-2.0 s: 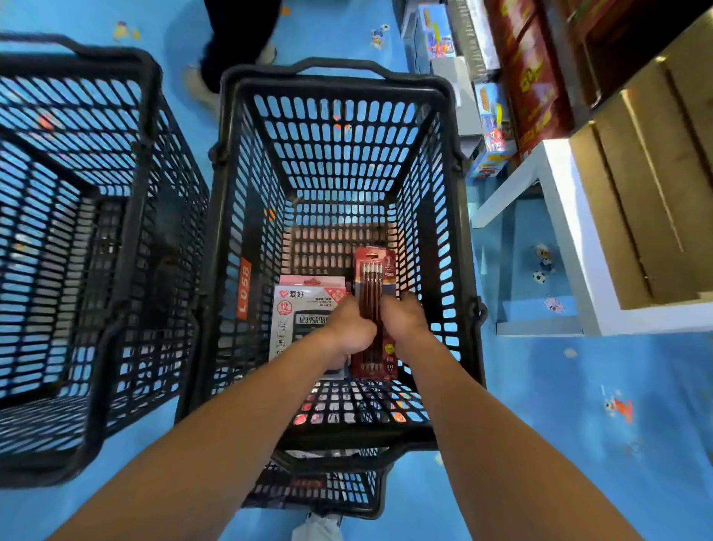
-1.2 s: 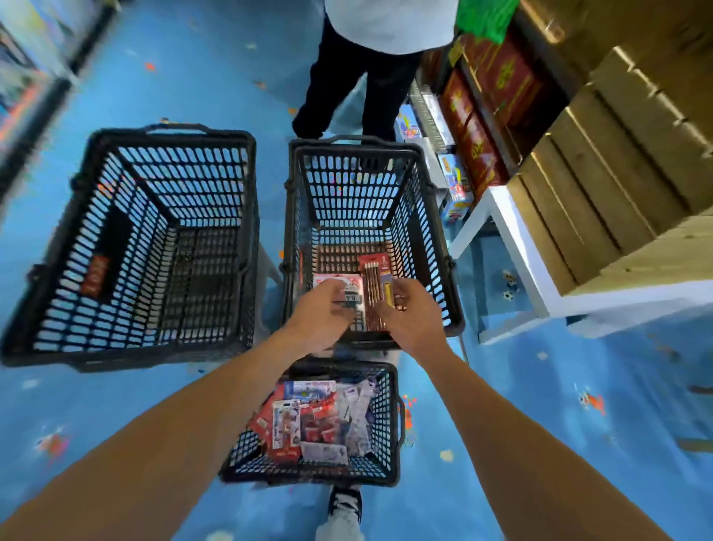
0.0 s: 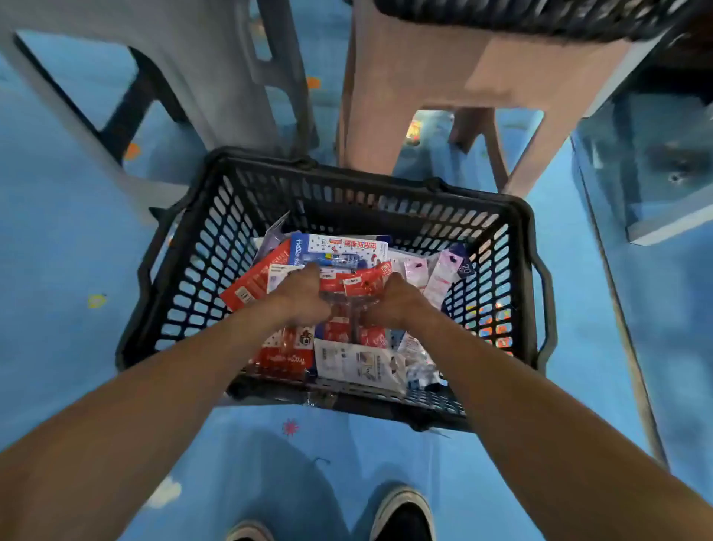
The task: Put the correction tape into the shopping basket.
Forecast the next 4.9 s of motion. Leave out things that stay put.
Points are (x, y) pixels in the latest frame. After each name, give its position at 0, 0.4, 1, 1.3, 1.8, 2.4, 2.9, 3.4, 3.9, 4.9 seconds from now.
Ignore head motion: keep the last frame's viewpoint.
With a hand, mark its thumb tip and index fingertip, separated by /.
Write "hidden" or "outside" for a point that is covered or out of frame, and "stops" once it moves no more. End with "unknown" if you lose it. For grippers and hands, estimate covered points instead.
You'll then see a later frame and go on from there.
clear compass packs with red tops: (354, 303) (356, 302) (374, 288) (331, 275) (319, 270) (317, 269) (319, 264) (321, 262) (311, 255) (339, 163)
left hand: (327, 313)/(321, 285) (335, 303)/(331, 273) (322, 256)/(321, 249) (305, 232)/(312, 238) (303, 220)/(317, 234) (296, 224)/(308, 233) (302, 216)/(330, 228) (311, 216)/(340, 229) (307, 205)/(317, 216) (349, 152)/(360, 175)
right hand: (356, 313)/(366, 301) (367, 315)/(372, 301) (383, 285)/(381, 260) (349, 268)/(348, 240) (339, 261)/(338, 239) (338, 258)/(341, 242) (317, 235)/(349, 192) (324, 223)/(305, 240) (307, 242)/(301, 234) (344, 179)/(321, 154)

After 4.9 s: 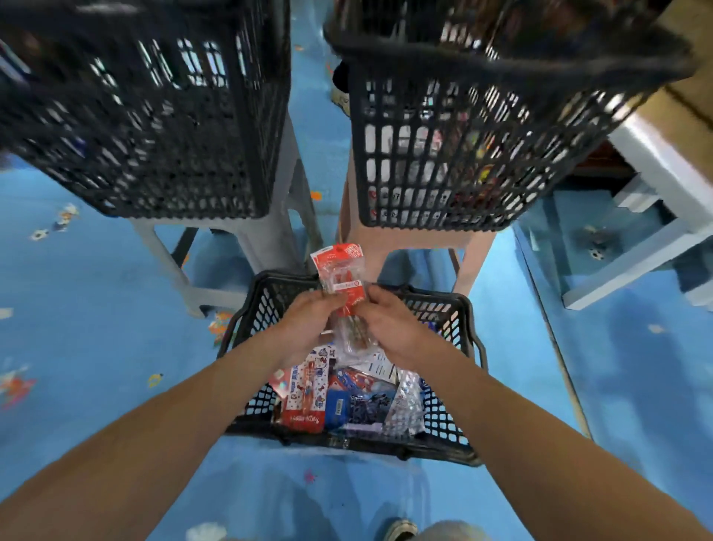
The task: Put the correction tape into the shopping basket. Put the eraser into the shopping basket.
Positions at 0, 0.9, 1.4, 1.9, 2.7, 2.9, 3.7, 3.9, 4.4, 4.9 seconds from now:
clear compass packs with red tops: (346, 301) outside outside (406, 52) (390, 82) (400, 43) (396, 22) (396, 22) hidden hidden

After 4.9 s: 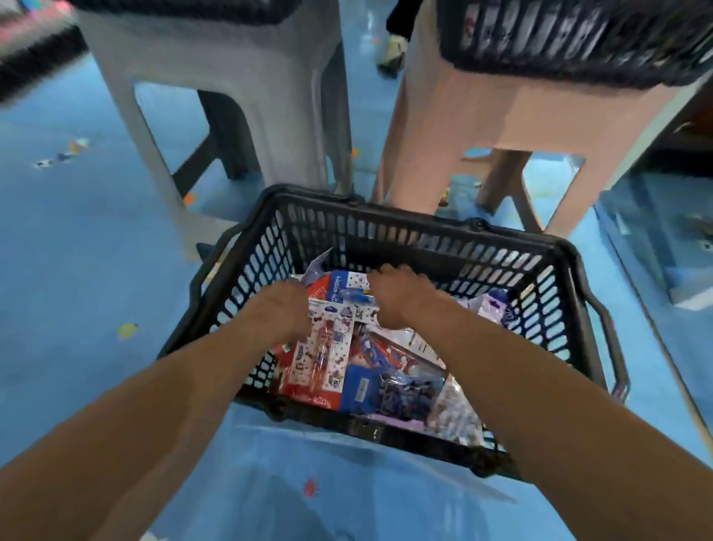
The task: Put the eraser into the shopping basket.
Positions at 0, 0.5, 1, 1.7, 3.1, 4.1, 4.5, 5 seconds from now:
Hello Kitty stationery packs: (323, 348) (323, 348) (354, 266) (362, 273) (393, 284) (412, 295) (391, 279) (387, 280)
left hand: (302, 328)/(292, 318) (325, 313)/(313, 316) (337, 286)/(334, 243) (336, 300)/(357, 256) (398, 303)/(372, 228) (354, 298)/(362, 297) (371, 246)/(381, 254) (377, 230)/(404, 254)
right hand: (383, 312)/(375, 278) (397, 316)/(400, 288) (398, 292)/(389, 298) (399, 284)/(376, 276) (374, 290)/(374, 277) (398, 306)/(396, 293) (375, 286)/(371, 269) (371, 278)/(368, 253)

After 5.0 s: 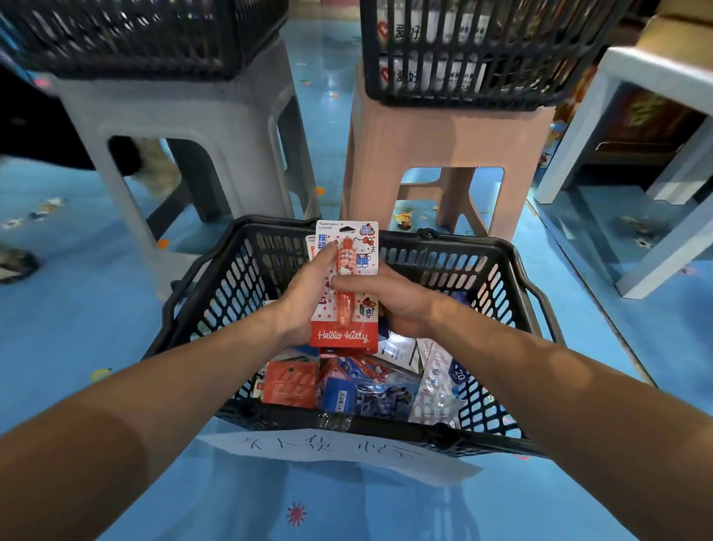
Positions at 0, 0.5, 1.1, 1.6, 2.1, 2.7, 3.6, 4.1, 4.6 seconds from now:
Hello Kitty stationery packs: (345, 286) (346, 247) hidden hidden outside outside (451, 26) (454, 19) (455, 14)
left hand: (335, 245)/(363, 265) (329, 207)/(326, 216) unknown
right hand: (331, 285)/(329, 266) (343, 238)/(347, 226) unknown

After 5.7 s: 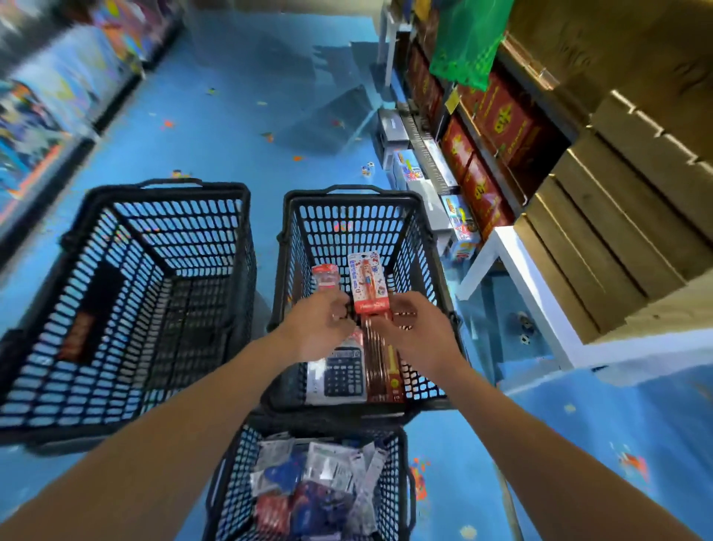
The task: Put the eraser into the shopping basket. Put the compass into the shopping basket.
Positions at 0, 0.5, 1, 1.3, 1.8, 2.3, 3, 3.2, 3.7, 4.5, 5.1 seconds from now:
clear ruler set packs: (331, 465) (331, 465) (331, 465) (331, 465) (321, 477) (287, 491) (298, 468) (303, 467) (300, 467) (288, 456) (287, 456)
blue Ultraman ruler set: hidden (331, 518) (331, 518) (331, 518) (331, 518) (331, 518) (331, 518) (331, 518) (331, 518) (331, 518) (326, 482)
left hand: (352, 319)/(351, 306) (285, 516)/(257, 534) (313, 507)/(309, 486) (311, 479)/(306, 444) (294, 453)/(296, 457) (291, 482)/(292, 482) (291, 472)/(297, 463) (288, 465)/(290, 462) (289, 455)/(309, 457) (292, 474)/(290, 454) (291, 474)/(289, 453)
right hand: (372, 322)/(387, 304) (348, 460)/(357, 484) (334, 508)/(343, 504) (326, 475)/(330, 437) (324, 480)/(323, 465) (302, 491)/(294, 485) (301, 472)/(304, 465) (311, 468)/(310, 464) (310, 465)/(310, 458) (332, 509)/(331, 497) (329, 471)/(328, 473)

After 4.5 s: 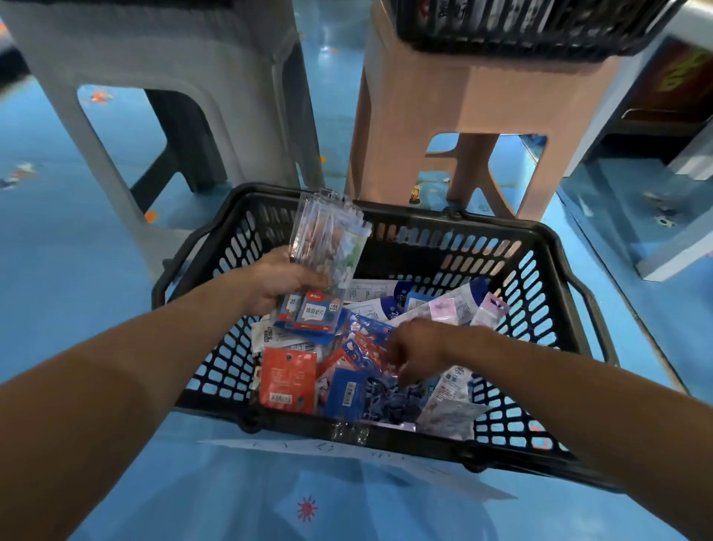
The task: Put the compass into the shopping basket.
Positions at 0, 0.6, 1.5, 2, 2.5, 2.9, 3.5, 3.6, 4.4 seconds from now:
clear ruler set packs: (323, 263) (322, 267) (299, 244) (292, 238) (290, 221) outside hidden hidden outside
blue Ultraman ruler set: (392, 399) (396, 310) (331, 265) (333, 263) (331, 228) outside hidden hidden outside
left hand: (331, 290)/(326, 271) (328, 292)/(323, 274) (333, 231)/(346, 247) (328, 212)/(350, 242) (294, 159)/(349, 200) outside/(354, 62) unknown
right hand: (399, 379)/(394, 364) (401, 293)/(399, 300) (326, 283)/(373, 256) (333, 259)/(358, 253) (327, 200)/(323, 196) outside/(299, 48) unknown

